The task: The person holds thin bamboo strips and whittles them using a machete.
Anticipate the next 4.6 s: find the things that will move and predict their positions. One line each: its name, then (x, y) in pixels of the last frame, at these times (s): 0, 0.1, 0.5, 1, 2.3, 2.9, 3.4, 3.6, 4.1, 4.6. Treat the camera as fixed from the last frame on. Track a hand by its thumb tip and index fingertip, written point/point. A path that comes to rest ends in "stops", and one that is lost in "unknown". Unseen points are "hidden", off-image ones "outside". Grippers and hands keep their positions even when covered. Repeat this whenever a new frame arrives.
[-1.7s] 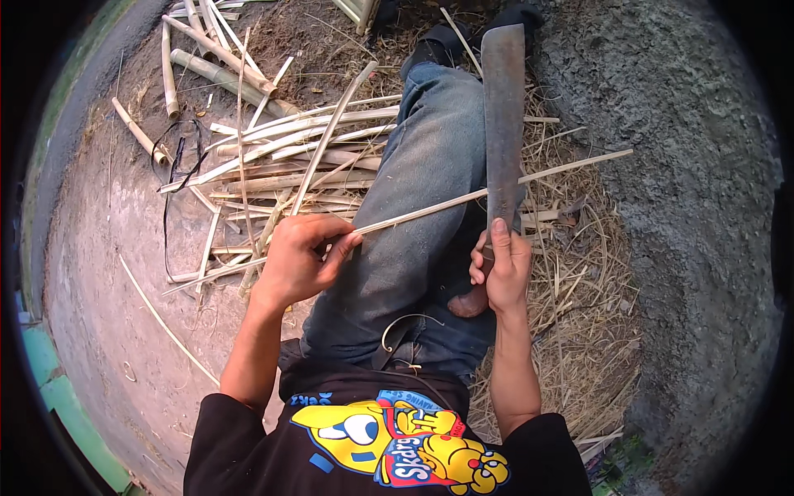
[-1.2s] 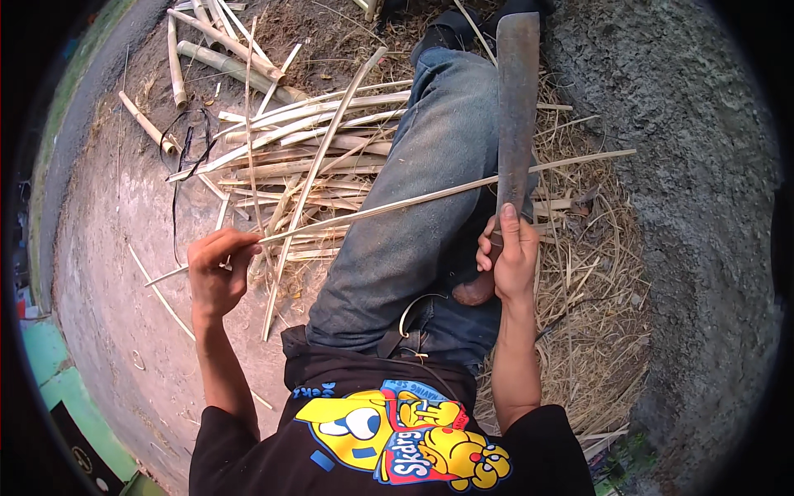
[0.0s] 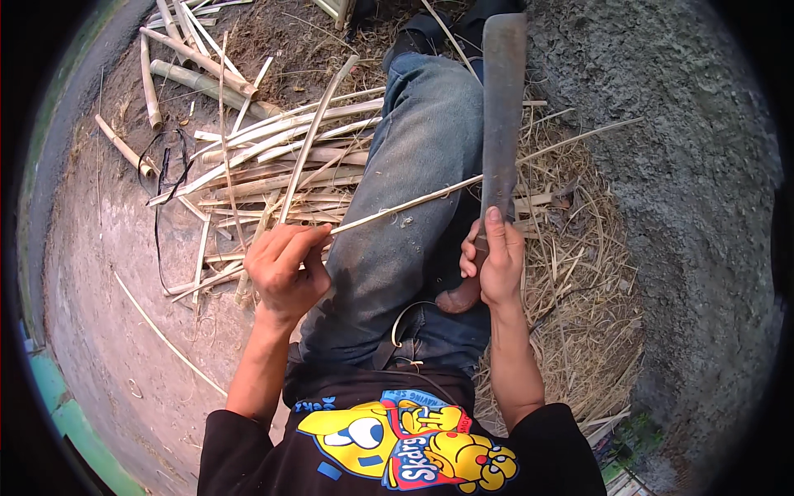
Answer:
machete with a brown wooden handle: (499, 161) (402, 172) (448, 166) hidden (712, 97) (561, 45) (417, 164) (425, 169) (429, 162) (494, 58)
long thin bamboo strip: (409, 205) (418, 209) (436, 194) hidden (671, 31) (531, 116) (486, 156) (491, 161) (486, 152) (455, 153)
left hand: (314, 232)/(326, 226) (336, 230)/(350, 223) (336, 215)/(350, 212) unknown
right hand: (487, 211)/(465, 240) (436, 237)/(427, 263) (460, 221)/(442, 249) (738, 250)/(724, 238) (694, 106)/(698, 112) (597, 148)/(595, 122) (502, 233)/(494, 182) (504, 229)/(497, 182) (511, 208)/(507, 162) (551, 135)/(552, 97)

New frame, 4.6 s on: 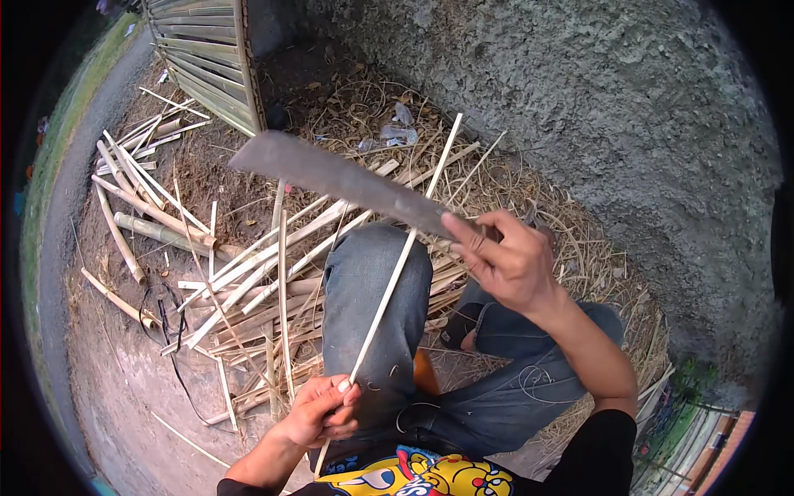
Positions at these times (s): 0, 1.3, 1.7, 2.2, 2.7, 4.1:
machete with a brown wooden handle: (387, 198) (379, 334) (395, 320) (377, 349) (399, 277) (411, 253)
long thin bamboo strip: (387, 295) (367, 279) (361, 276) (382, 273) (381, 281) (380, 274)
left hand: (343, 379)/(346, 400) (354, 330)/(370, 328) (341, 376)/(347, 346) (359, 372)/(364, 361) (357, 362)/(361, 348) (319, 376)/(324, 363)
right hand: (466, 248)/(452, 219) (423, 350)/(415, 318) (432, 339)/(457, 309) (419, 363)/(451, 330) (440, 312)/(471, 285) (454, 299)/(474, 287)

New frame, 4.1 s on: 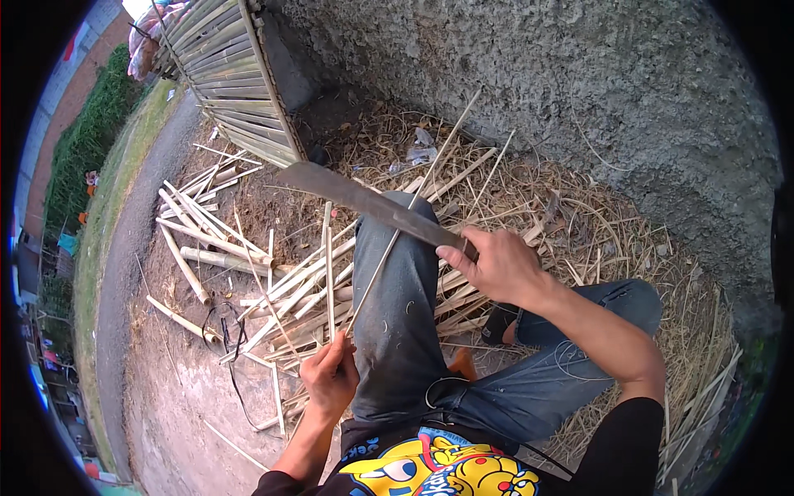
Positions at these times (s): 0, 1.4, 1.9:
machete with a brown wooden handle: (403, 219) (381, 299) (388, 288)
left hand: (341, 343)/(344, 327) (357, 336)/(364, 334) (342, 353)/(351, 348)
right hand: (441, 250)/(472, 249) (421, 302)/(453, 282) (434, 290)/(463, 270)

